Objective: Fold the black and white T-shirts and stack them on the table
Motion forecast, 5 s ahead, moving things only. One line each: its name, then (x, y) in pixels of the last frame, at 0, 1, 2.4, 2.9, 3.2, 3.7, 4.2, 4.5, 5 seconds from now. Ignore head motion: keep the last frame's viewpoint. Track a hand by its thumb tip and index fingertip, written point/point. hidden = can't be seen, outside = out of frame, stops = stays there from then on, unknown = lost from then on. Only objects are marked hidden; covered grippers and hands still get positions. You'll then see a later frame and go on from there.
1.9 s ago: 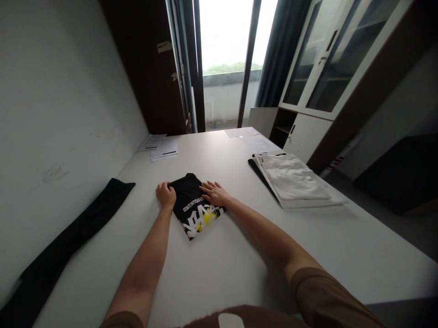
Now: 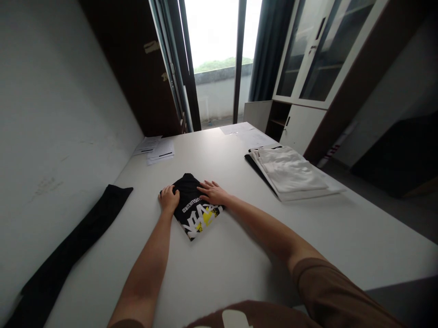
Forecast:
black T-shirt with white and yellow print: (194, 205) (191, 205) (203, 198) (252, 167) (278, 167) (279, 171) (285, 170) (282, 168) (290, 166)
left hand: (176, 190)/(175, 186) (175, 190)/(175, 187) (174, 189)/(176, 187) (179, 190)/(180, 187) (181, 191)/(182, 188) (184, 191)/(185, 188) (184, 192)/(185, 188) (184, 192)/(185, 189) (164, 191)/(165, 188)
right hand: (200, 197)/(197, 187) (198, 195)/(202, 185) (209, 180)/(203, 174) (257, 153)/(253, 143) (295, 157)/(289, 148) (286, 162)/(285, 158) (299, 163)/(293, 157) (294, 159)/(293, 155) (268, 169)/(267, 165)

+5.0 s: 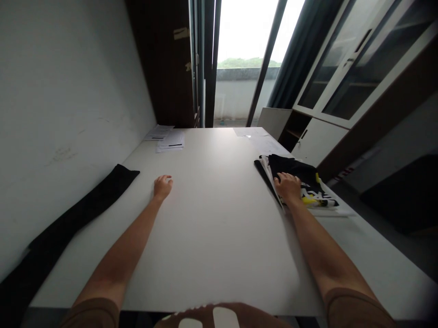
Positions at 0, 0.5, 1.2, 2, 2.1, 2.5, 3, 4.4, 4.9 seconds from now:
black Nike T-shirt: (68, 228) (65, 229) (174, 207) (188, 222) (189, 222) (192, 232) stops
left hand: (170, 180)/(171, 178) (119, 199)/(112, 199) (206, 185)/(209, 187) (195, 184)/(192, 177) (196, 186)/(193, 177) (189, 182)/(189, 177) (201, 184)/(198, 181) (194, 186)/(195, 184) (197, 182)/(194, 177)
right hand: (277, 179)/(277, 174) (238, 186)/(236, 186) (221, 179)/(220, 181) (222, 184)/(223, 182) (220, 184)/(222, 182) (215, 182)/(216, 187) (207, 193)/(205, 189) unknown

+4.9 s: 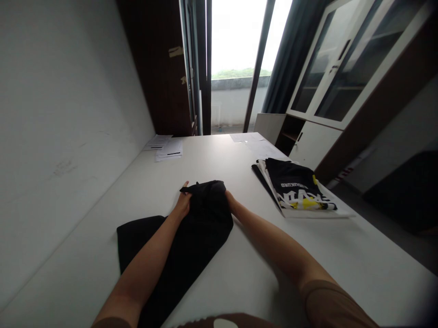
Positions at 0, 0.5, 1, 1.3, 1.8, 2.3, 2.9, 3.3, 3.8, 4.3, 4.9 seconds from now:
black Nike T-shirt: (190, 241) (189, 241) (188, 239) (187, 238) (185, 238) (181, 237) (180, 238) (180, 238) (182, 236) (188, 229) (185, 223)
left hand: (195, 189)/(193, 184) (186, 185)/(189, 184) (178, 183)/(185, 185) (195, 192)/(195, 186) (187, 191)/(188, 186) (174, 185)/(171, 182) (192, 197)/(190, 192) (186, 191)/(183, 190) (186, 188)/(183, 184) (171, 178)/(177, 177) (172, 165)/(170, 166)

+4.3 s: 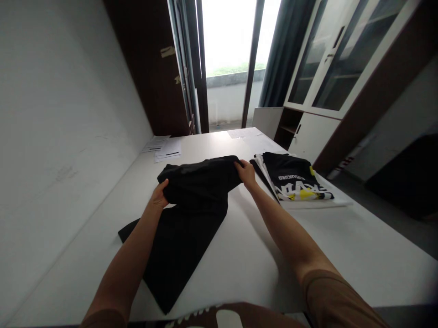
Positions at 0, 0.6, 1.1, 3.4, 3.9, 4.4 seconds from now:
black Nike T-shirt: (188, 226) (186, 220) (184, 228) hidden (221, 216) (214, 206)
left hand: (169, 177)/(175, 176) (169, 165)/(167, 166) (169, 173)/(169, 168) (200, 195)/(198, 181) (215, 193)/(215, 190) (168, 165)/(168, 170)

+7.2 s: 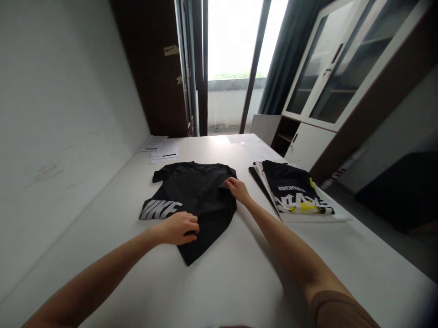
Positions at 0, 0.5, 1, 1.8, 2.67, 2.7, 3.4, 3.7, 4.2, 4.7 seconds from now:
black Nike T-shirt: (197, 200) (195, 202) (203, 218) (210, 223) (202, 230) (202, 230) (207, 229) (206, 228) (194, 226) (188, 227)
left hand: (196, 239)/(197, 236) (197, 256)/(193, 257) (207, 240)/(207, 243) (161, 219)/(165, 202) (149, 216)/(153, 220) (152, 214)/(154, 218) (194, 196)/(191, 188) (190, 194)/(187, 185) (175, 192)/(175, 184) (235, 255)/(243, 235)
right hand: (227, 182)/(225, 184) (219, 193)/(216, 188) (228, 191)/(227, 187) (229, 192)/(230, 192) (229, 190)/(231, 186) (229, 190)/(231, 186) (225, 193)/(226, 187) (227, 192)/(227, 186) (224, 194)/(223, 188) (229, 188)/(227, 188)

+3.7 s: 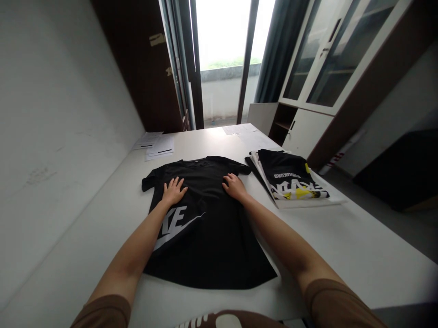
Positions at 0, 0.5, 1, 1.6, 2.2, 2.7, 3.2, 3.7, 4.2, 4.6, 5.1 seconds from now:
black Nike T-shirt: (204, 220) (192, 218) (185, 219) (187, 226) stops
left hand: (186, 187)/(183, 179) (171, 186)/(171, 179) (231, 243)/(238, 223) (238, 260)/(245, 239) (239, 263)/(247, 242) (236, 259)/(245, 241) (237, 258)/(245, 241) (236, 256)/(245, 240) (235, 254)/(243, 238) (234, 254)/(242, 239) (241, 274)/(254, 259)
right hand: (223, 184)/(223, 178) (219, 185)/(218, 179) (225, 179)/(222, 179) (238, 172)/(240, 168) (234, 169)/(237, 164) (237, 172)/(235, 169) (237, 169)/(236, 169) (239, 172)/(240, 171) (235, 172)/(233, 170) (237, 175)/(238, 170) (233, 176)/(233, 171)

